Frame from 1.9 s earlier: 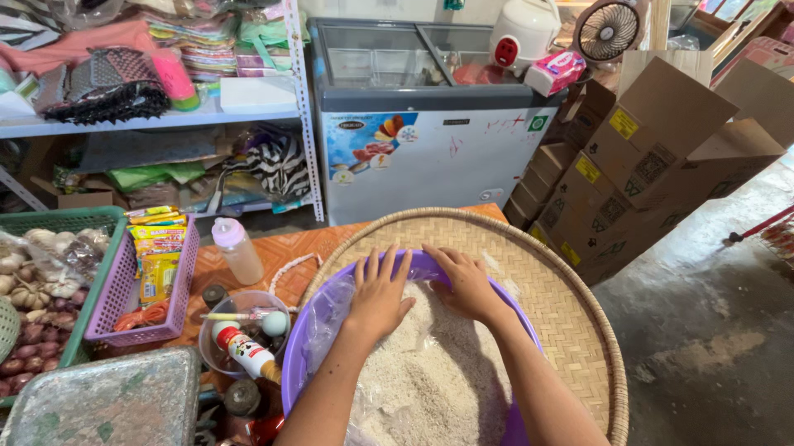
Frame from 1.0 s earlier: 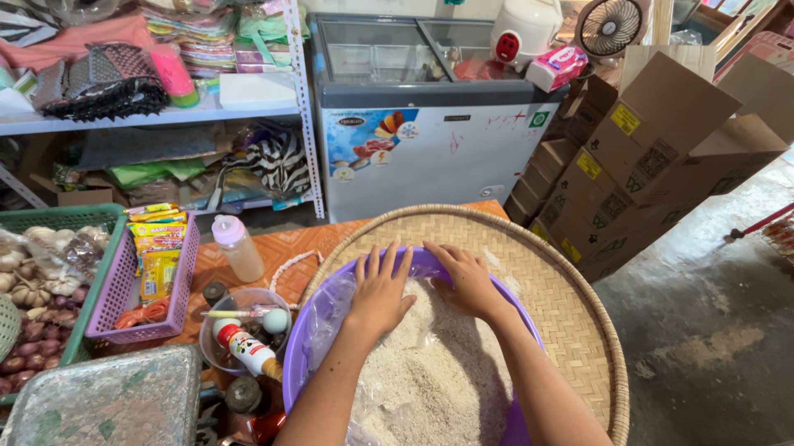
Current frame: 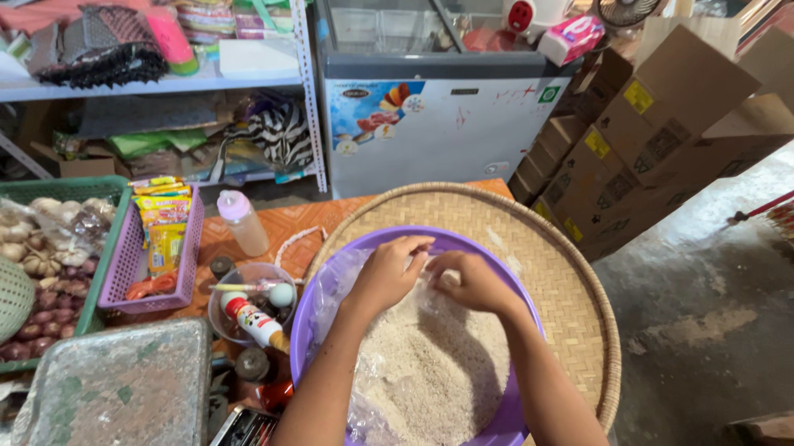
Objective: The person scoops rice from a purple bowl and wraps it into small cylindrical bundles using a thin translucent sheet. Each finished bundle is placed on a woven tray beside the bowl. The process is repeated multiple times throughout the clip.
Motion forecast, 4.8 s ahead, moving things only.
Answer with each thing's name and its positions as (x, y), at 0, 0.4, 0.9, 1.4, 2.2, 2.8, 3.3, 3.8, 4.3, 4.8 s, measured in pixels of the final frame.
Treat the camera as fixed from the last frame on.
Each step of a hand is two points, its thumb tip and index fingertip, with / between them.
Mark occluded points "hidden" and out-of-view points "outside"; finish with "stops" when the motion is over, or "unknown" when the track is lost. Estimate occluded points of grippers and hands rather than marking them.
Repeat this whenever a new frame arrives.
small clear plastic rice pouch: (429, 269) (431, 267) (438, 258) (431, 265) (413, 251) (416, 256) stops
left hand: (422, 255)/(430, 239) (442, 275)/(430, 251) (429, 262)/(423, 259) (438, 279)/(428, 262) (402, 250)/(406, 245) (404, 255)/(409, 250) stops
right hand: (439, 287)/(431, 278) (450, 253)/(447, 262) (460, 252)/(460, 259) (442, 266)/(440, 260) (433, 285)/(428, 277) (447, 276)/(442, 278) (448, 284)/(439, 278) (432, 283)/(433, 287) (458, 296)/(438, 296) (453, 310)/(446, 304)

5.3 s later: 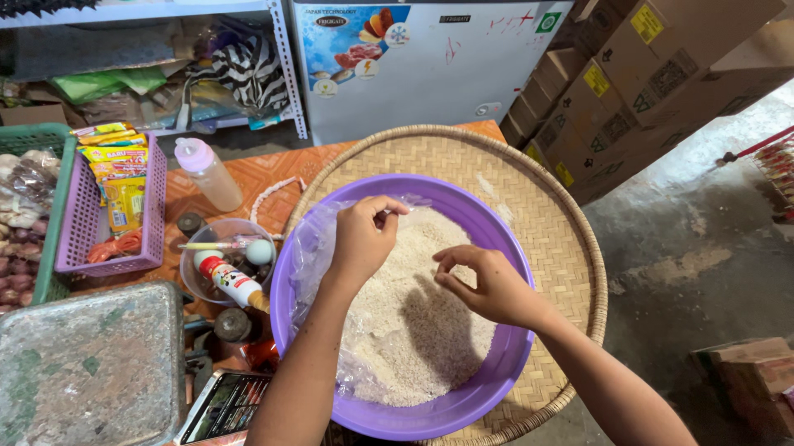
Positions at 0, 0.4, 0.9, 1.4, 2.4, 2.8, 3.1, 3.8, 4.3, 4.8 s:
small clear plastic rice pouch: (408, 209) (418, 212) (425, 219) (433, 240) (414, 244) (419, 246) (421, 242) (418, 235) (420, 246) (414, 248)
left hand: (394, 214)/(405, 208) (408, 209)/(414, 204) (420, 217)/(424, 208) (434, 241)/(429, 229) (413, 237)/(417, 236) (415, 242)/(423, 238) (417, 243)/(424, 237) (413, 237)/(419, 226) (416, 240)/(415, 242) (412, 242)/(427, 237)
right hand: (440, 282)/(442, 279) (611, 155)/(628, 132) (434, 220)/(440, 218) (434, 237)/(438, 230) (441, 307)/(442, 303) (463, 201)/(446, 215) (460, 167)/(443, 177) (434, 231)/(425, 228) (431, 247)/(426, 239) (442, 332)/(431, 304)

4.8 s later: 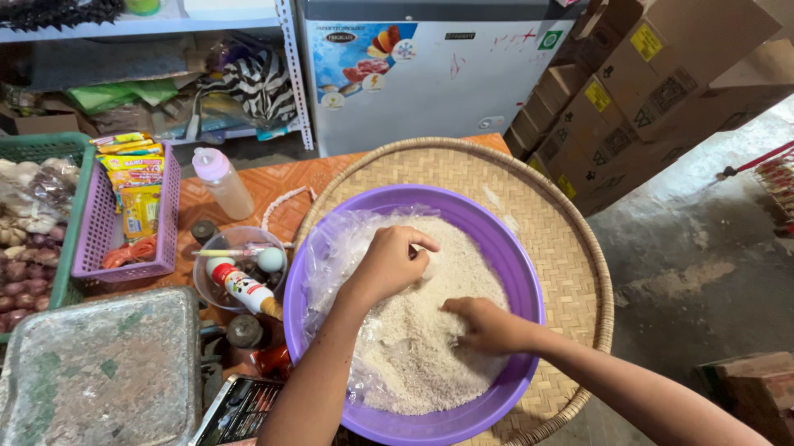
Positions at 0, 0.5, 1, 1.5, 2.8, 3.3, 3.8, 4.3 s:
small clear plastic rice pouch: (424, 258) (431, 262) (426, 259) (431, 265) (442, 266) (446, 259) (452, 256) (453, 263)
left hand: (423, 252)/(437, 248) (428, 258)/(443, 250) (428, 269)/(425, 267) (432, 260)/(441, 254) (437, 262)/(449, 254) (449, 256)/(444, 220) (462, 284)/(460, 258) (459, 294)/(443, 275)
right hand: (451, 341)/(439, 313) (476, 198)/(458, 209) (454, 193)/(439, 205) (447, 280)/(439, 265) (462, 269)/(451, 256) (458, 265)/(459, 259) (481, 254)/(467, 242) (477, 253)/(474, 243)

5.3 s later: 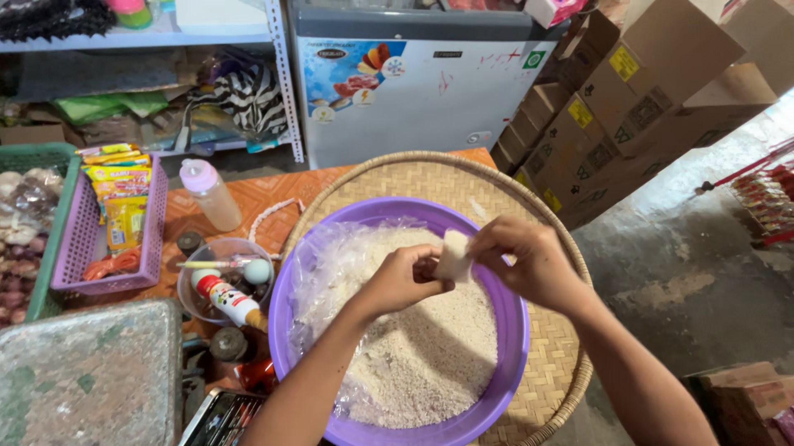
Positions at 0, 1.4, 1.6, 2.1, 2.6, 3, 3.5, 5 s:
small clear plastic rice pouch: (454, 256) (521, 196) stops
small clear plastic rice pouch: hidden hidden hidden (413, 234) (414, 239) (425, 252) (413, 256) (424, 268)
left hand: (452, 287)/(454, 264) (369, 206)/(385, 230) (349, 196)/(365, 231) (401, 229)/(400, 232) (403, 237)/(404, 232) (430, 258)/(418, 244) (412, 251)/(421, 247) (428, 275)/(428, 268)
right hand: (475, 259)/(472, 253) (542, 176)/(535, 191) (483, 192)/(489, 231) (429, 233)/(427, 239) (426, 238)/(432, 244) (428, 242)/(439, 262) (464, 262)/(460, 268) (462, 207)/(448, 215)

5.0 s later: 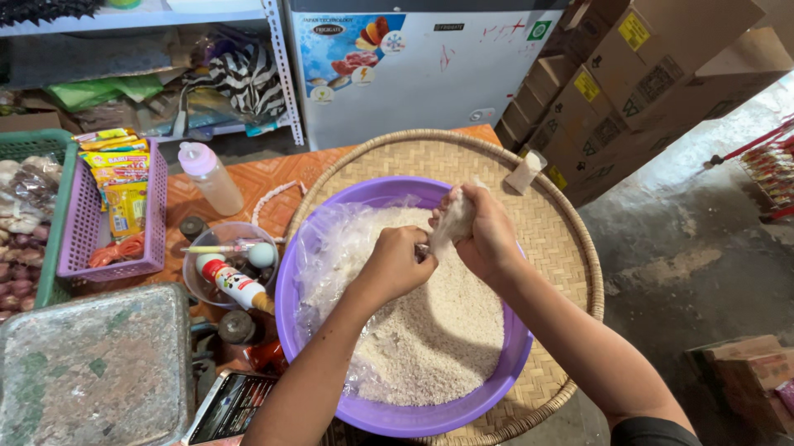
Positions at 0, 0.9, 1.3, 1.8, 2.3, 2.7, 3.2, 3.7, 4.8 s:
small clear plastic rice pouch: (431, 249) (424, 250) (425, 251) (429, 248) (429, 255) (438, 245) (428, 240) (435, 252) (442, 262)
left hand: (435, 256)/(434, 248) (423, 254)/(436, 246) (428, 257)/(437, 245) (428, 255)/(429, 254) (429, 257)/(441, 250) (452, 267)/(444, 254) (446, 258)/(443, 240) (443, 276)/(445, 253) (445, 288)/(446, 256)
right hand: (468, 186)/(454, 194) (437, 343)/(421, 301) (469, 229)/(453, 238) (458, 229)/(438, 230) (444, 272)/(440, 265) (457, 239)/(453, 231) (451, 336)/(440, 319) (457, 237)/(455, 227) (464, 270)/(462, 256)

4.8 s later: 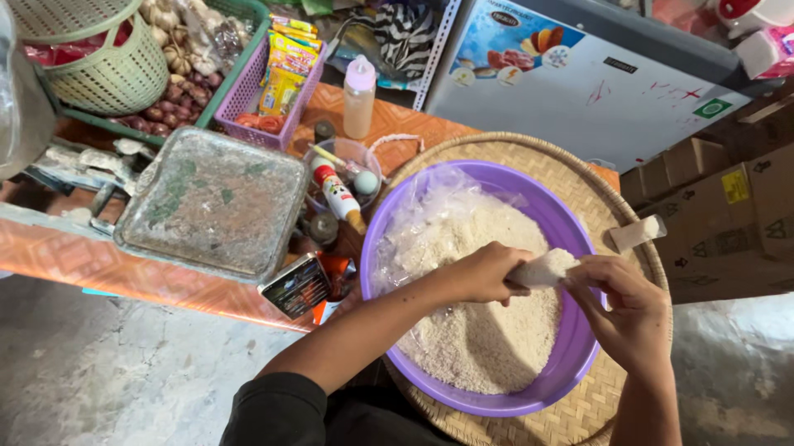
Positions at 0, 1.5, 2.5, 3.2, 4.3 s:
small clear plastic rice pouch: (542, 269) (658, 261) hidden (663, 256) (663, 256)
left hand: (522, 297)/(536, 270) (526, 232)/(507, 242) (498, 206)/(492, 213) (502, 220)/(508, 209) (508, 235)/(511, 224)
right hand: (567, 285)/(571, 271) (671, 268)/(675, 269) (650, 259)/(648, 257) (526, 242)/(525, 242) (533, 250)/(547, 233)

